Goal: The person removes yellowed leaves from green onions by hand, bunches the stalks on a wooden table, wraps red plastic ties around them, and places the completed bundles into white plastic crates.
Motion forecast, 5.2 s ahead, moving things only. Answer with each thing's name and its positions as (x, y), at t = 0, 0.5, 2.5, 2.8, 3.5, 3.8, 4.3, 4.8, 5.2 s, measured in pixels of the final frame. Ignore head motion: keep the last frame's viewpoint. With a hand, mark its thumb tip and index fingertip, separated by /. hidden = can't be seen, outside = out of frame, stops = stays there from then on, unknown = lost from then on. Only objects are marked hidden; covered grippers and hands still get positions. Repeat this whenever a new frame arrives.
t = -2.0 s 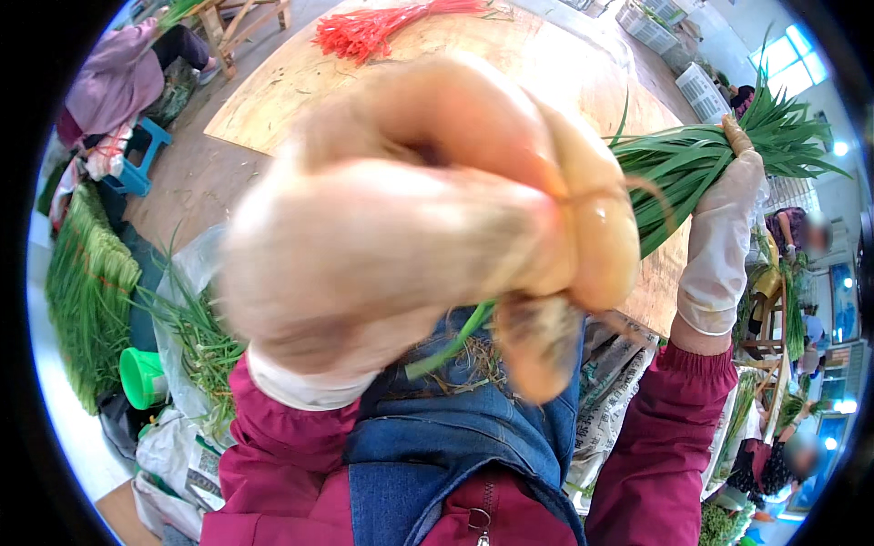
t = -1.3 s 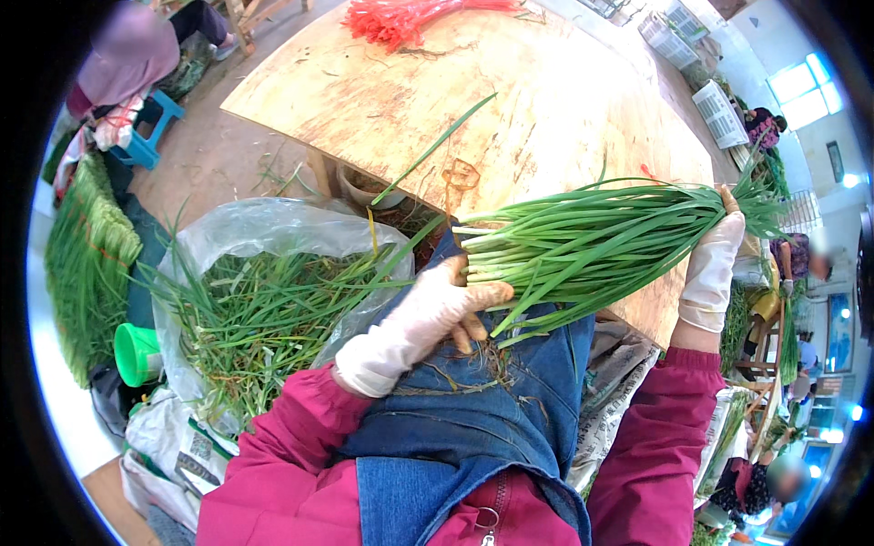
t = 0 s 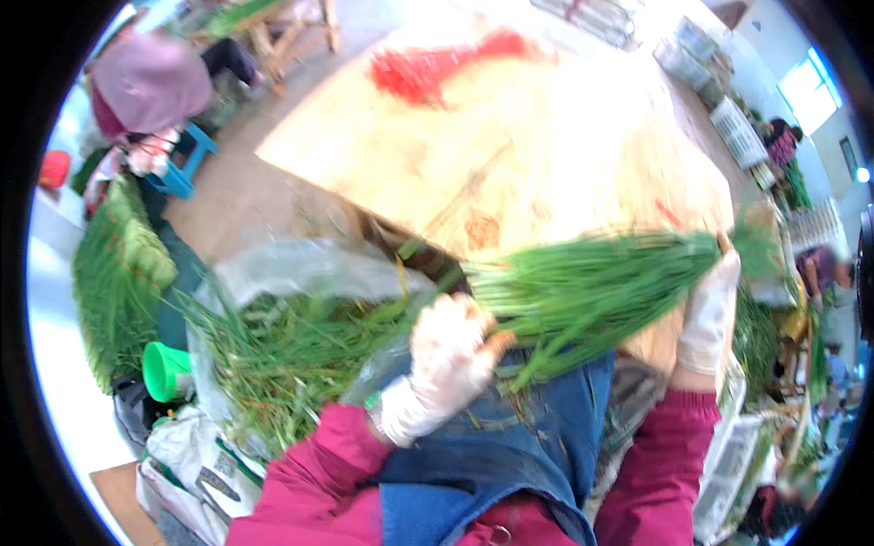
bunch of green onions: (601, 285) (607, 277) (643, 358) (657, 361) (634, 365) (640, 367) (641, 380) stops
left hand: (506, 344)/(488, 331) (512, 353)/(500, 339) (534, 411)/(555, 389) (576, 393)/(587, 386) (318, 375)/(320, 361) (489, 397)/(489, 362) (529, 407)/(529, 407) (426, 421)/(427, 414) (435, 398)/(439, 371)
right hand: (724, 250)/(719, 233) (728, 229)/(717, 231) unknown

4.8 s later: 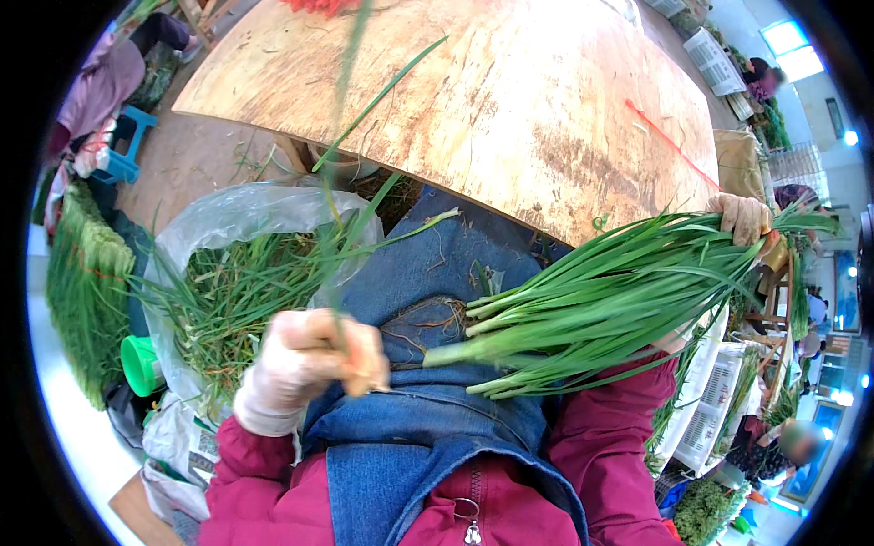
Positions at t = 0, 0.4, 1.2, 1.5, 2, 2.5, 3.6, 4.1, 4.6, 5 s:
bunch of green onions: (617, 296) (616, 291) (531, 157) (460, 127) (457, 113) stops
left hand: (348, 365)/(353, 355) (374, 334)/(374, 303) (460, 238)/(474, 185) (382, 182)/(377, 181) (397, 246)/(409, 213) (434, 253)/(444, 236) (480, 256)/(504, 223) (479, 270)/(497, 241) (225, 186)/(233, 175) (237, 260)/(235, 252)
right hand: (775, 238)/(760, 242) (787, 250)/(773, 254) outside (661, 5)/(647, 10) (583, 176)/(574, 196) (442, 286)/(458, 300) (479, 297)/(497, 299) (486, 298)/(502, 301) (511, 297)/(522, 298) (526, 289)/(531, 289)

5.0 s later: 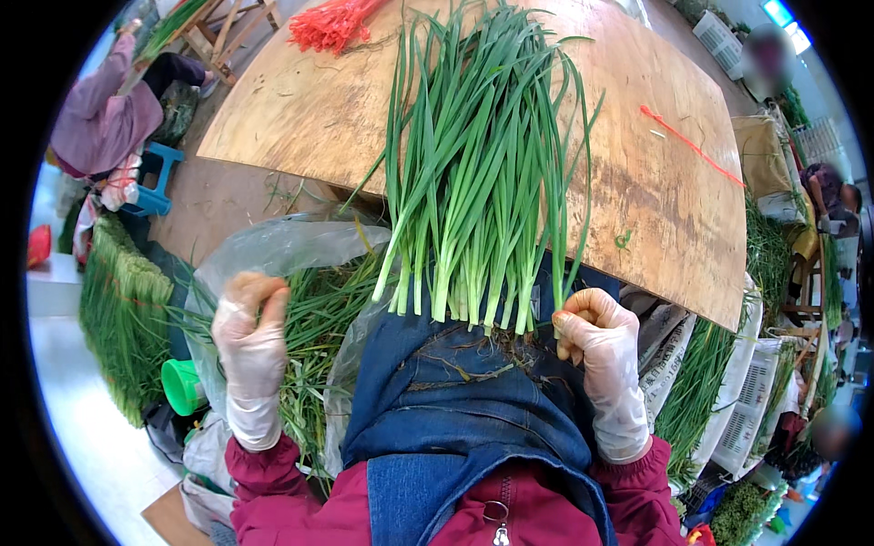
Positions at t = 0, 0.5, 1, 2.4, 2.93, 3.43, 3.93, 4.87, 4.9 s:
left hand: (277, 297)/(275, 290) (420, 307)/(431, 287) (432, 316)/(428, 291) (451, 351)/(469, 321) (402, 325)/(404, 319) (486, 302)/(459, 274) (442, 274)/(442, 269) (287, 318)/(295, 330) (285, 314)/(289, 326)
right hand: (556, 312)/(562, 310) (488, 263)/(485, 254) (523, 274)/(495, 260) (479, 272)/(468, 252) (511, 278)/(481, 265) (509, 276)/(491, 259) (587, 259)/(593, 242) (551, 225)/(540, 215) (553, 227)/(540, 218)

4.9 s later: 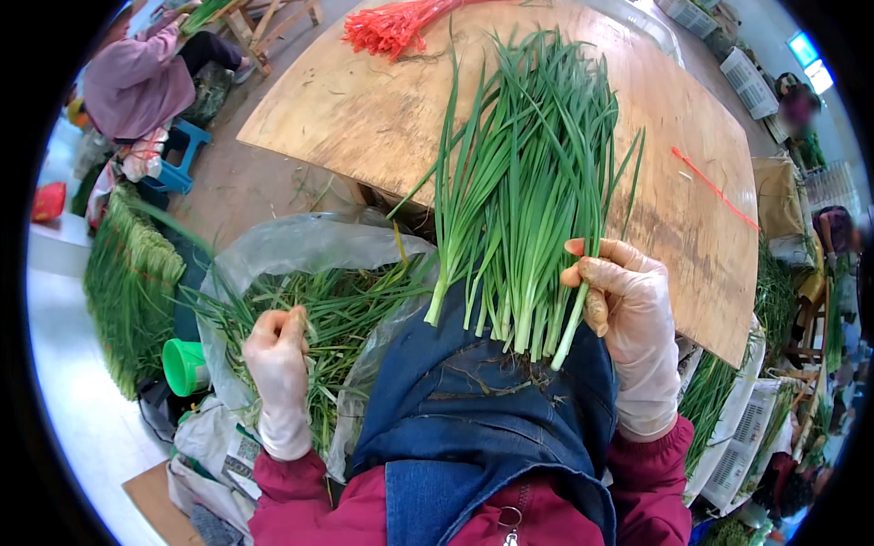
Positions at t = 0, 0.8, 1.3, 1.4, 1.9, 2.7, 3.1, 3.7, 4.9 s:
bunch of green onions: (530, 198) (530, 198) (528, 200) (527, 200) (532, 199) (513, 191) (513, 191) (513, 191) (748, 119)
left hand: (315, 312)/(318, 324) (296, 341)/(288, 327) (503, 314)/(488, 301) (499, 311)/(484, 304) (441, 321)/(438, 315) (302, 389)/(299, 385) (400, 344)/(383, 324) (419, 262)/(420, 274) (613, 289)/(634, 257)
right hand: (591, 256)/(578, 247) (533, 257)/(588, 218) (557, 267)/(591, 223) (555, 266)/(592, 219) (538, 260)/(563, 218) (499, 274)/(526, 230) (499, 273)/(526, 228) (654, 282)/(646, 279) (759, 241)/(730, 206)

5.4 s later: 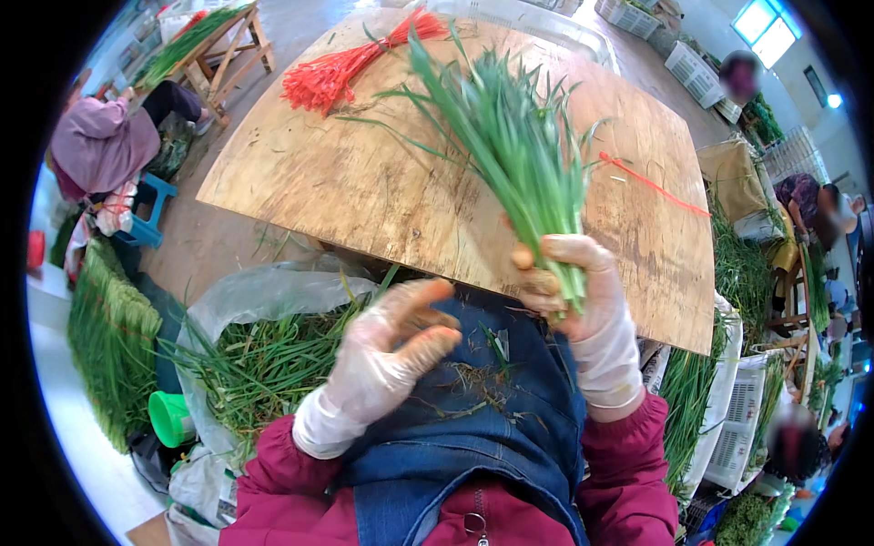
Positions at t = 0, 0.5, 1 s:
bunch of green onions: (519, 164) (471, 193) (457, 196)
left hand: (449, 331)/(437, 283) (451, 346)/(457, 359) (253, 388)/(245, 368)
right hand: (559, 241)/(532, 234) (481, 261)/(449, 258) (484, 263)/(443, 254)

